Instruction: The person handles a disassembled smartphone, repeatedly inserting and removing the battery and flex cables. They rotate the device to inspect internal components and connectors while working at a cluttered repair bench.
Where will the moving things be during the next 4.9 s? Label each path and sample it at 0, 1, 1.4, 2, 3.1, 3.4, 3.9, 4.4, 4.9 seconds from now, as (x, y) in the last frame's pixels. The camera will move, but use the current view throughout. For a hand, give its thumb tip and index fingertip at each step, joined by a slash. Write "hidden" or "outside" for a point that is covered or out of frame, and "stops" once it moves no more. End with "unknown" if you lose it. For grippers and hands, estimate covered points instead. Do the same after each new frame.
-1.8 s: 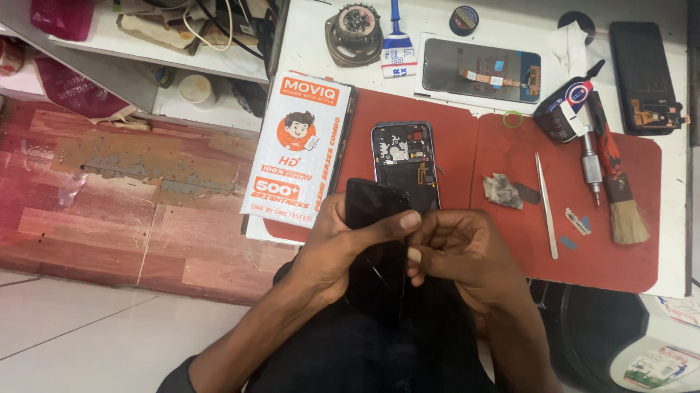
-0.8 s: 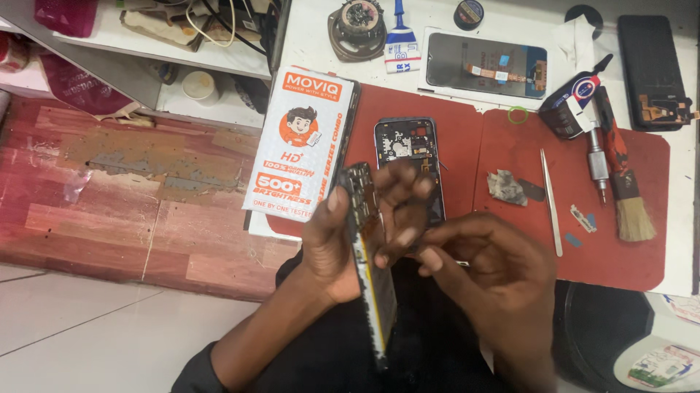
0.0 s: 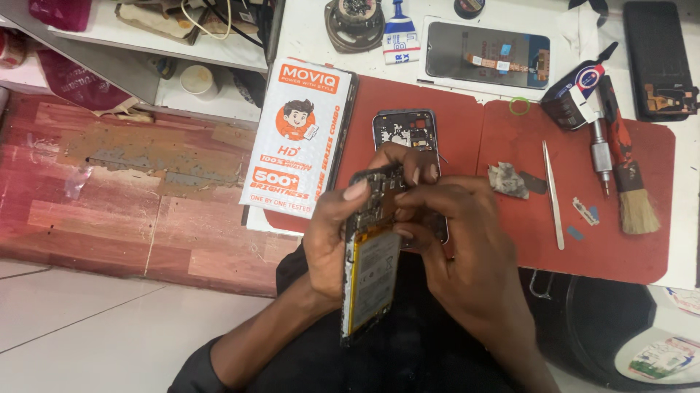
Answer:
opened smartphone with yellow-edged battery: (372, 253) (413, 260) (381, 242) (421, 218) (411, 219) (405, 214) stops
left hand: (354, 181)/(409, 182) (433, 204)/(424, 174) (337, 183)/(402, 163) (405, 207)/(422, 185) (405, 184)/(395, 135) (399, 185)/(388, 128) (406, 194)/(388, 137) (399, 192)/(397, 124) (400, 194)/(398, 129)
right hand: (401, 224)/(412, 196) (418, 209)/(448, 163) (402, 234)/(430, 174) (437, 241)/(447, 197) (432, 243)/(438, 202) (431, 239)/(436, 193) (424, 241)/(432, 195) (422, 240)/(431, 199) (422, 241)/(429, 200)

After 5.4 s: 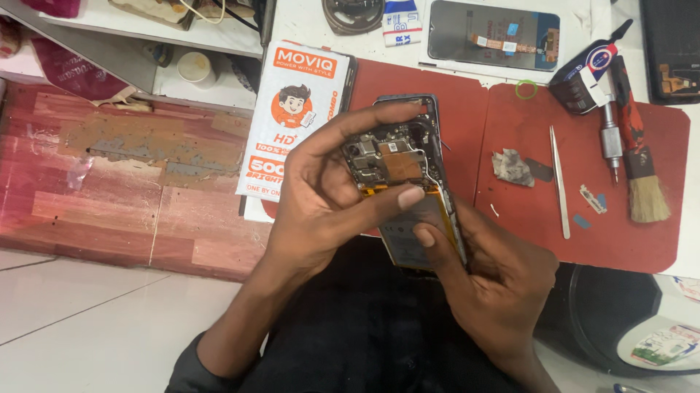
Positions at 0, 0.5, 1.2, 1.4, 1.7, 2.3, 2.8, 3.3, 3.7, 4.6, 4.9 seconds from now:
opened smartphone with yellow-edged battery: (405, 199) (405, 199) (405, 201) (404, 201) (404, 197) (403, 196) (401, 198) (397, 199) (374, 185) (374, 171) (368, 173)
left hand: (411, 187)/(406, 116) (398, 195)/(396, 132) (403, 208)/(405, 133) (405, 198)/(406, 128) (401, 195)/(396, 123) (406, 190)/(399, 121) (405, 190)/(397, 123) (405, 170)/(394, 99) (370, 141)/(350, 81) (369, 133)/(348, 76) (373, 138)/(338, 77)
right hand: (424, 228)/(442, 188) (423, 229)/(445, 190) (431, 228)/(453, 190) (431, 228)/(452, 189) (428, 227)/(452, 184) (426, 226)/(447, 184) (424, 226)/(447, 185) (455, 218)/(433, 185) (440, 257)/(415, 186) (444, 229)/(419, 176) (424, 233)/(417, 173)

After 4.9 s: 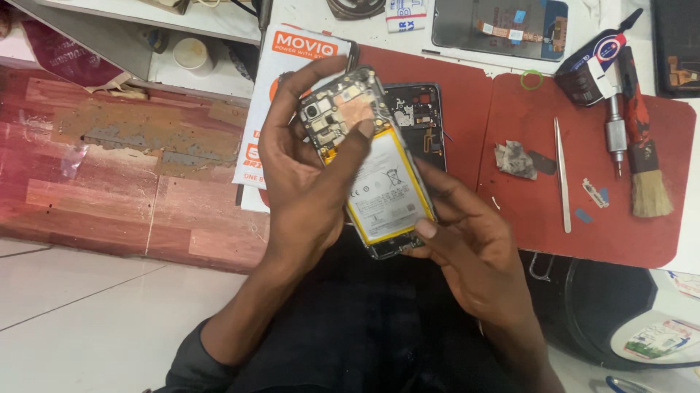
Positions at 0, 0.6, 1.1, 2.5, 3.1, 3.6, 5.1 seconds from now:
opened smartphone with yellow-edged battery: (369, 164) (386, 207) (376, 235) (340, 257) (341, 250) (347, 274) (370, 263)
phone back housing: (418, 128) (418, 128) (418, 128) (418, 128) (418, 128) (418, 128) (418, 149)
left hand: (374, 127)/(339, 63) (307, 243)/(450, 84) (320, 251)/(463, 134) (251, 294)/(397, 154) (315, 223)/(316, 158) (344, 256)/(353, 213) (362, 240)/(389, 189)
right hand: (424, 225)/(418, 165) (461, 255)/(436, 200) (453, 273)/(412, 234) (406, 285)/(375, 256) (387, 324)/(367, 257) (408, 265)/(397, 241) (458, 184)/(468, 163)

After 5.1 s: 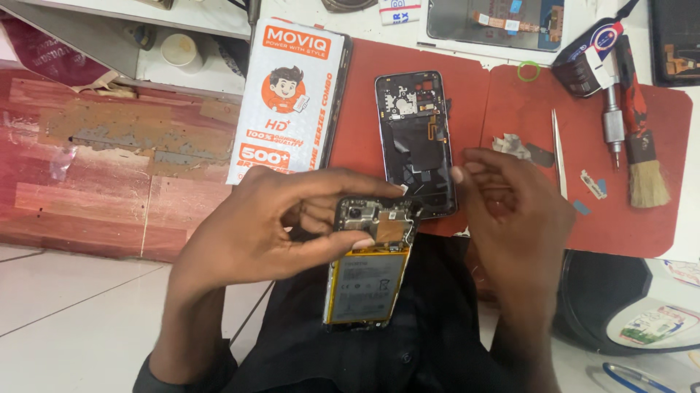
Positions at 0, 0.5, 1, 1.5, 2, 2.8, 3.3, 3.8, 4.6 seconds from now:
opened smartphone with yellow-edged battery: (370, 262) (387, 230) (406, 263) (392, 283) (402, 293) (403, 295) (405, 291) (401, 182) (367, 131)
left hand: (360, 239)/(386, 186) (367, 209)/(375, 139) (372, 230)/(380, 226) (367, 259)/(393, 248) (371, 266)/(411, 261) (372, 267)/(411, 260) (375, 257)/(425, 243) (385, 149)/(395, 140) (354, 101)/(363, 88)
right hand: (456, 178)/(466, 157) (400, 235)/(380, 200) (417, 248)/(374, 211) (427, 283)/(413, 270) (437, 298)/(432, 287) (443, 301)/(433, 285) (439, 291)/(434, 283) (437, 178)/(433, 173) (398, 124)/(392, 117)

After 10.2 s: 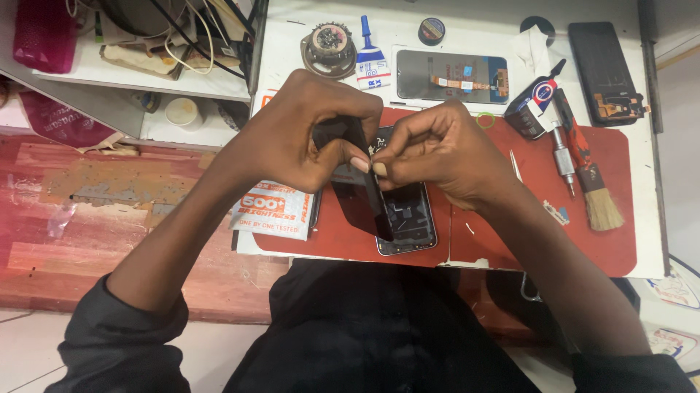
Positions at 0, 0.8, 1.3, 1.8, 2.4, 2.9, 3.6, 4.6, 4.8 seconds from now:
left hand: (336, 150)/(346, 139) (336, 149)/(345, 140) (334, 147)/(344, 140) (338, 148)/(346, 138) (346, 149)/(350, 135) (373, 165)/(360, 128) (362, 168)/(348, 142) (364, 165)/(350, 139) (363, 166)/(352, 138)
right hand: (383, 167)/(384, 162) (383, 166)/(385, 162) (382, 166)/(385, 163) (382, 167)/(385, 161) (397, 177)/(393, 167) (421, 217)/(416, 193) (417, 216)/(414, 198) (408, 221)/(412, 206) (410, 218)/(414, 205)

